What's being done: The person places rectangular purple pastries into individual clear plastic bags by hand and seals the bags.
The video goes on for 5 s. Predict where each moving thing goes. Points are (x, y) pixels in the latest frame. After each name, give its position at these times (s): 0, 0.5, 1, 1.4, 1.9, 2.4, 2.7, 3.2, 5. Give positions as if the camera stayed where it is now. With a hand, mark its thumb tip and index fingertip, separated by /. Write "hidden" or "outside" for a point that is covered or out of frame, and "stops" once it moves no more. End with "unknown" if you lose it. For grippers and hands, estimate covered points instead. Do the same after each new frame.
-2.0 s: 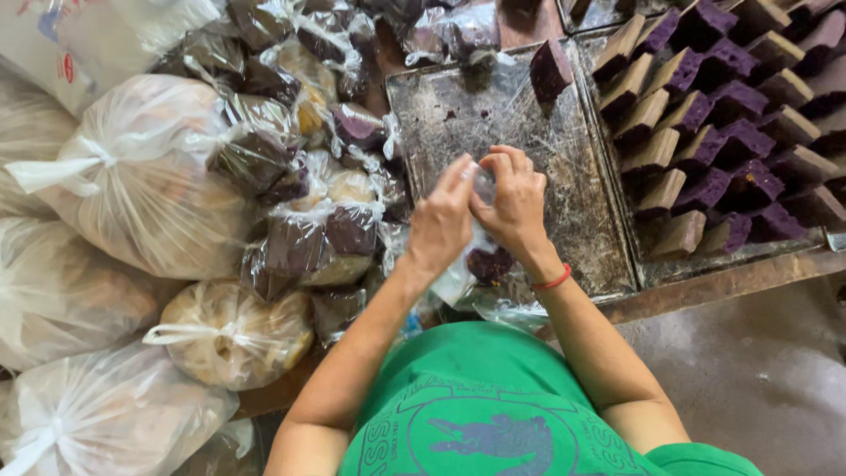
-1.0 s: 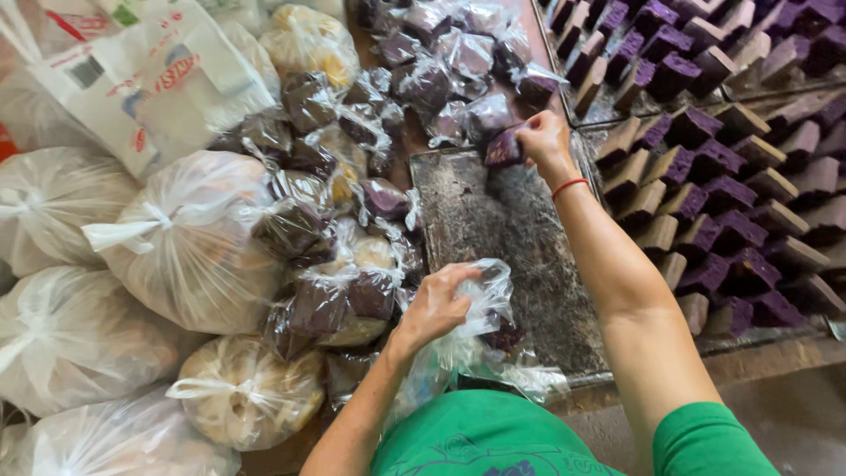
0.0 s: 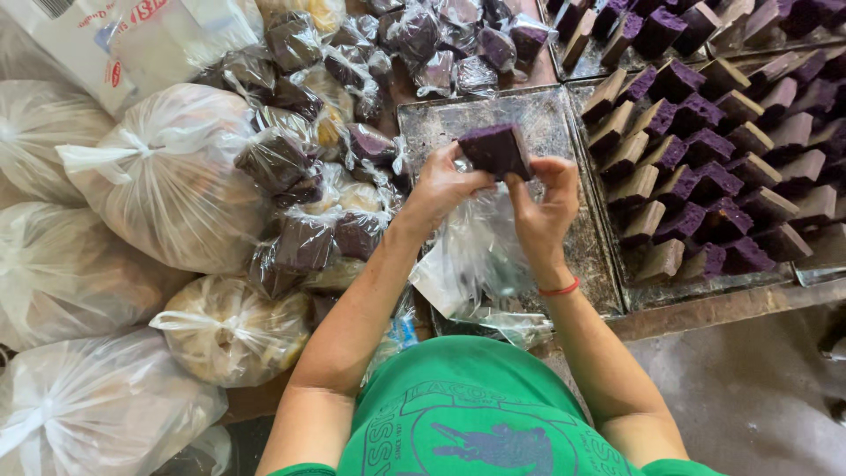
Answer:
purple rectangular pastry: (494, 151) (495, 176) (472, 185) (477, 185) (472, 180) (491, 202) (484, 200) hidden hidden
clear plastic bag: (478, 216) (474, 226) (459, 223) (463, 224) (462, 212) (485, 189) (477, 179) (456, 198) hidden
left hand: (491, 177)/(495, 152) (479, 194)/(487, 147) (462, 201)/(466, 160) (461, 205)/(467, 163) (453, 196)/(463, 153) (462, 186)/(455, 168) (458, 175)/(456, 169) (448, 171)/(448, 180) (466, 234)/(464, 200)
right hand: (513, 172)/(539, 160) (505, 192)/(521, 179) (485, 211)/(481, 197) (477, 212)/(478, 202) (479, 199)/(483, 192) (514, 181)/(522, 189) (522, 169)/(515, 179) (477, 204)/(481, 201) (530, 157)/(526, 150)

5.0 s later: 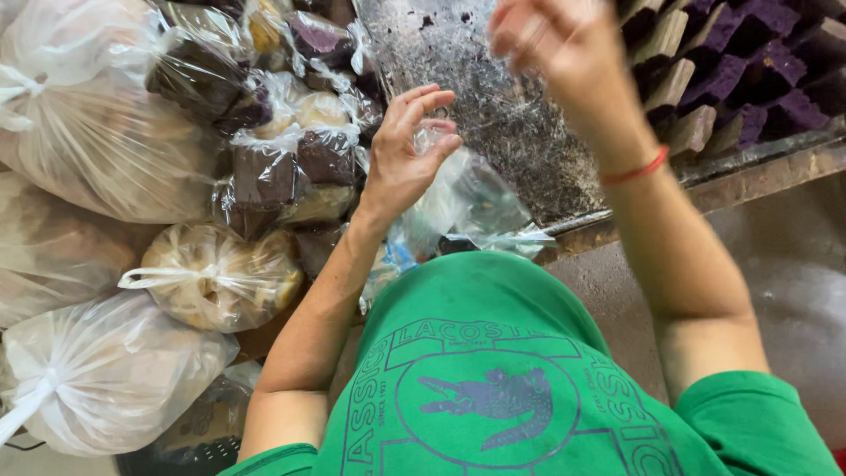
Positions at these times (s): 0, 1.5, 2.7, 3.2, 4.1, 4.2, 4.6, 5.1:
purple pastry with tan crust: (668, 90) (679, 51) (491, 75) (486, 145) outside (544, 7) (511, 79) (485, 135)
clear plastic bag: (447, 165) (480, 124) (478, 106) (484, 119) outside (508, 25) (452, 85) (475, 130)
left hand: (456, 143)/(448, 101) (466, 115)/(471, 88) (478, 124)/(495, 43) (460, 96)/(452, 81) (436, 51)/(435, 33) (422, 58)/(427, 53) (445, 39)/(458, 59) (479, 109)/(473, 100)
right hand: (525, 27)/(519, 18) (685, 55)/(711, 34) (483, 114)/(483, 92) (518, 91)/(505, 104) (548, 29)/(542, 39) (544, 62)/(535, 58) (466, 86)/(464, 75) (464, 72)/(461, 64)

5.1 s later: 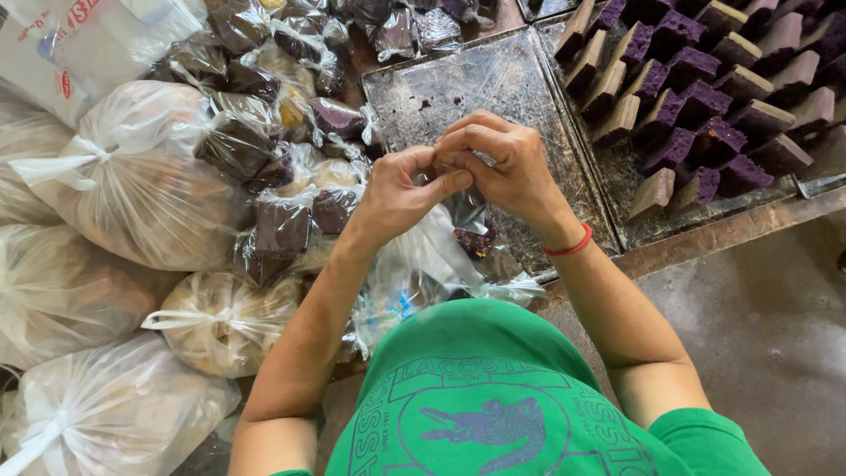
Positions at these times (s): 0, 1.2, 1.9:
clear plastic bag: (460, 198) (453, 180) (454, 179)
left hand: (463, 181)/(458, 174) (447, 173)/(444, 163) (439, 163)/(430, 156)
right hand: (449, 153)/(446, 147) (456, 146)/(453, 140) (460, 181)/(446, 178)

